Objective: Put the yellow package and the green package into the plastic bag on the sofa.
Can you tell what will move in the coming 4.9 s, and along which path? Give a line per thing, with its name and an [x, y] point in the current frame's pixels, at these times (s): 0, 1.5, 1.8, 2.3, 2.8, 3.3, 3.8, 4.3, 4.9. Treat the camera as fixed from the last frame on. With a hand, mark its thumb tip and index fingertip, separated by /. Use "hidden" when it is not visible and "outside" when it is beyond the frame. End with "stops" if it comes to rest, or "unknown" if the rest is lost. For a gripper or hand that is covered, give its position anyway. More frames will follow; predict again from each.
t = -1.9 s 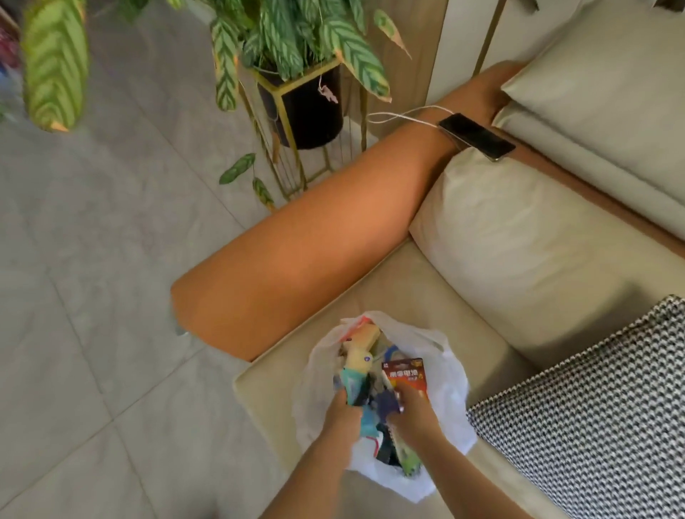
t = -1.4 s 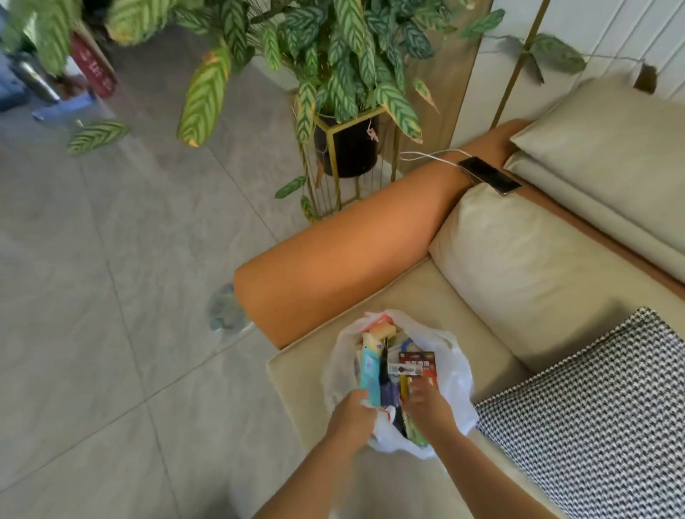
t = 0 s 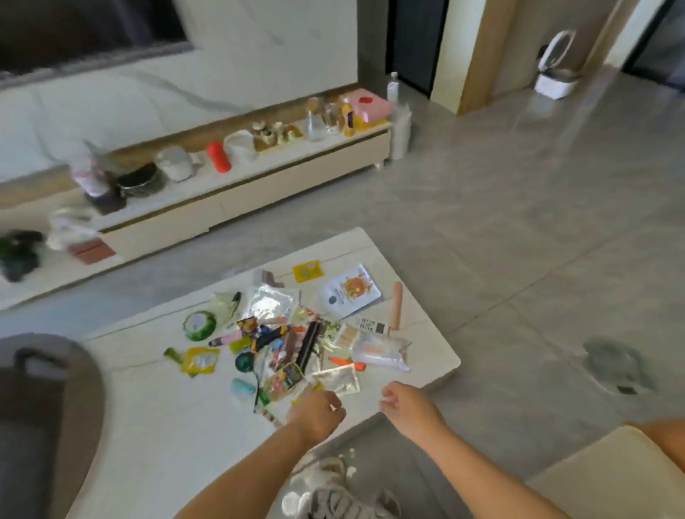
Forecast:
yellow sachet with green stick packet: [199, 361] [199, 361] [199, 361] [198, 364] [192, 370] [189, 370] [197, 376] [207, 366] [318, 381]
small teal packet: [243, 388] [218, 383] [221, 383] [222, 389] [217, 380] [216, 384] [217, 374] [233, 381] [369, 427]
left hand: [344, 407]/[342, 408] [184, 396]/[187, 397] [191, 387]/[192, 388] [186, 364]/[177, 362] [184, 370]/[182, 376] [187, 373]/[173, 377] [192, 378]/[187, 377] [196, 375]/[199, 365] [304, 379]/[313, 369]
right hand: [380, 397]/[382, 393] [227, 388]/[230, 382] [228, 387]/[231, 377] [224, 405]/[231, 394] [221, 387]/[227, 387] [217, 390]/[222, 389] [213, 386]/[216, 383] [227, 376]/[235, 375] [365, 403]/[368, 402]

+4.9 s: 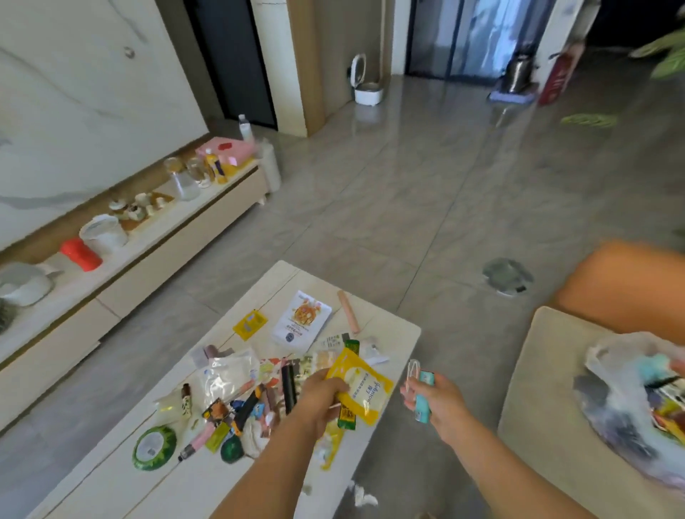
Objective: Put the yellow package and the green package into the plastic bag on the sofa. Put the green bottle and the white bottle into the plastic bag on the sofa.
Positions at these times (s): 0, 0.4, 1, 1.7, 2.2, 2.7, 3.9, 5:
yellow sachet with green stick packet: [360, 386] [494, 350] [617, 348] outside [680, 387] outside stops
small teal packet: [424, 396] [560, 382] outside outside [666, 421] [674, 422] stops
left hand: [347, 392]/[349, 379] [483, 351]/[489, 343] [610, 331]/[625, 332] outside [676, 380]/[675, 382] [623, 369]/[624, 367] [353, 425]/[352, 430] [248, 470]/[250, 468]
right hand: [405, 383]/[407, 381] [547, 364]/[550, 362] outside outside outside [636, 376]/[628, 375] [377, 402]/[378, 406] [284, 479]/[289, 466]

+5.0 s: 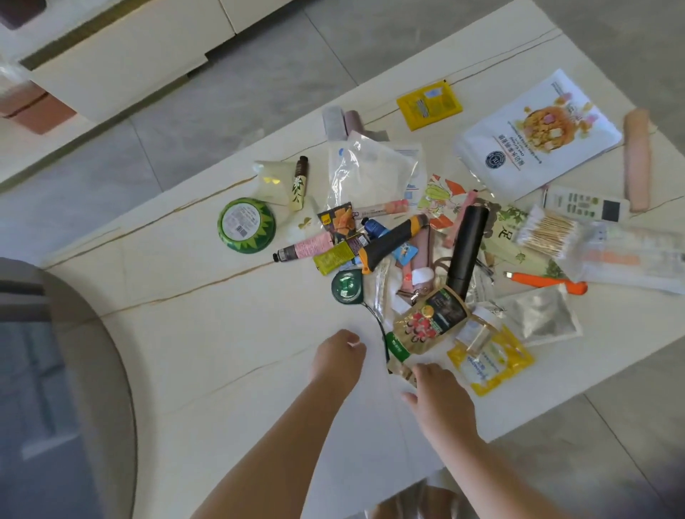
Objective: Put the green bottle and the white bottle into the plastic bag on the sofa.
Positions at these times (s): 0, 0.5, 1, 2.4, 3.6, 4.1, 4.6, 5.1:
round dark green case with strap: [348, 286] [344, 281] [352, 300] [435, 338] hidden hidden hidden hidden
brown and green pouch: [428, 322] [428, 322] [428, 322] [450, 323] hidden hidden hidden hidden
white-capped toothpick bottle: [478, 329] [478, 329] [474, 331] [522, 348] hidden hidden hidden hidden
left hand: [356, 342]/[356, 336] [346, 285]/[327, 273] [366, 307]/[333, 293] [456, 352]/[433, 339] unknown
right hand: [404, 381]/[413, 364] [424, 368]/[427, 355] [460, 331]/[494, 331] [512, 364]/[521, 349] unknown

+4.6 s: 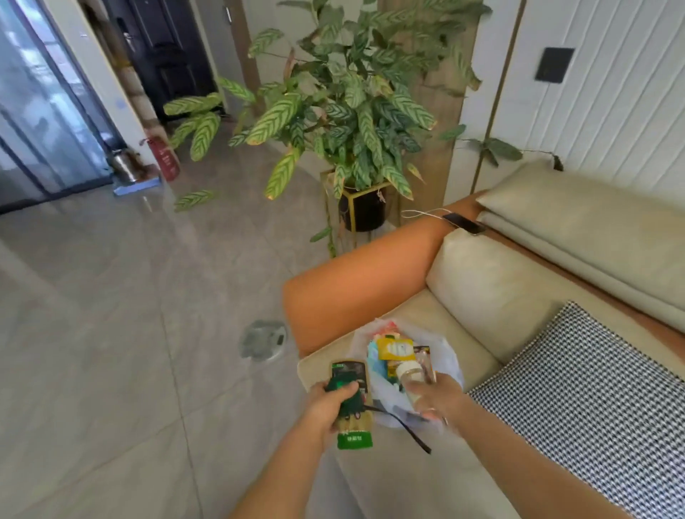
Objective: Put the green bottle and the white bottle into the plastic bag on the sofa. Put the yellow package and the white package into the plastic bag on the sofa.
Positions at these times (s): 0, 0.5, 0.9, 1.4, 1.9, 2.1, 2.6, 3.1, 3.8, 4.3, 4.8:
round dark green case with strap: [346, 394] [379, 353] [395, 353] [392, 363] [392, 363] [392, 363] [392, 363] [392, 363] hidden hidden hidden
brown and green pouch: [351, 407] [382, 352] [395, 344] [386, 341] [386, 341] [386, 341] [386, 341] [386, 341] hidden hidden hidden
white-capped toothpick bottle: [413, 382] [429, 357] [409, 344] [408, 354] [408, 354] [408, 354] [408, 354] [408, 354] hidden hidden hidden
white plastic bag: [407, 371] [407, 371] [407, 371] [407, 371] [408, 363] [412, 351] [408, 363] [407, 362] [401, 376] stops
left hand: [360, 389]/[352, 388] [382, 350]/[380, 350] [398, 352]/[388, 350] [378, 358]/[369, 342] [366, 332]/[369, 340] [367, 314]/[367, 317] [356, 340]/[351, 339] [365, 351]/[345, 334] [283, 499]/[279, 491] outside outside
right hand: [408, 387]/[412, 385] [423, 359]/[429, 364] [408, 347]/[414, 348] [432, 342]/[435, 335] [451, 339]/[446, 338] [464, 326]/[460, 329] [458, 331]/[461, 338] [447, 338]/[460, 326] [321, 467]/[325, 465] outside outside

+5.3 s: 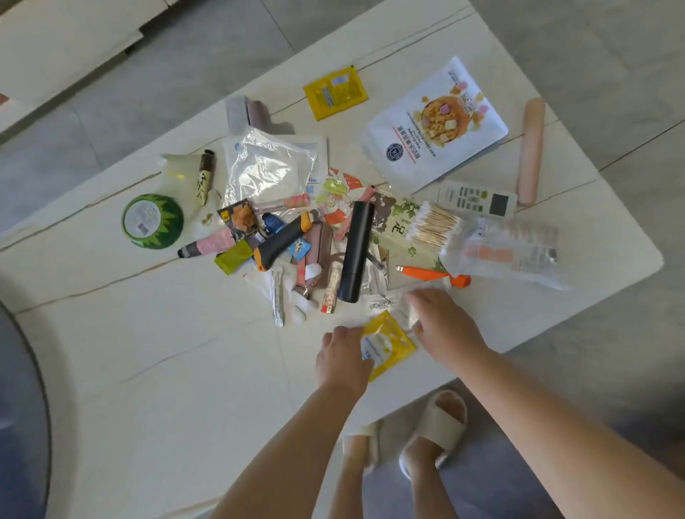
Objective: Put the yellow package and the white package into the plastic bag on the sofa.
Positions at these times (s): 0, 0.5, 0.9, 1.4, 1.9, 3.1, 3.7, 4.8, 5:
yellow sachet: [383, 344] [384, 346] [375, 340] [340, 331] [313, 304] outside hidden outside outside
silver-white sachet: [401, 306] [397, 310] [400, 297] [396, 302] [382, 321] outside hidden outside outside
left hand: [369, 350]/[361, 322] [371, 345]/[359, 324] [361, 337]/[351, 333] [323, 332]/[317, 330] [295, 300]/[286, 294] outside unknown
right hand: [416, 319]/[407, 293] [425, 326]/[423, 304] [432, 316]/[430, 294] [429, 329]/[425, 309] [400, 319]/[403, 316] outside unknown

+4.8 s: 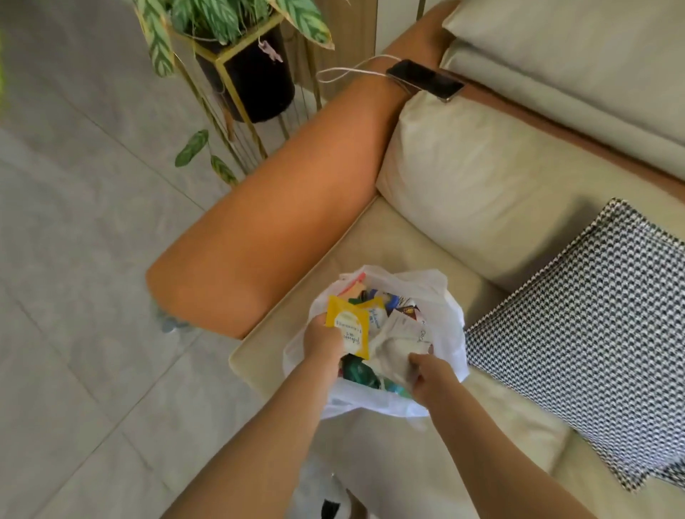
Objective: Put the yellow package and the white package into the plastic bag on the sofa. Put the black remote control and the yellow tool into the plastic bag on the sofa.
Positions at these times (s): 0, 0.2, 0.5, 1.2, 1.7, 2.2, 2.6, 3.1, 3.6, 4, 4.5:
yellow sachet: [349, 326] [354, 325] [362, 327] [401, 311] stops
silver-white sachet: [399, 347] [406, 341] [405, 336] [424, 339] [424, 339] [424, 339] hidden hidden hidden hidden hidden
left hand: [335, 327]/[347, 316] [340, 330]/[351, 316] [355, 336]/[345, 309] [348, 354]/[344, 333] [335, 457]/[337, 441] outside outside outside outside outside outside
right hand: [410, 358]/[413, 349] [412, 349]/[415, 346] [408, 350]/[417, 340] [413, 363]/[404, 365] [363, 421]/[356, 417] outside outside outside outside outside outside

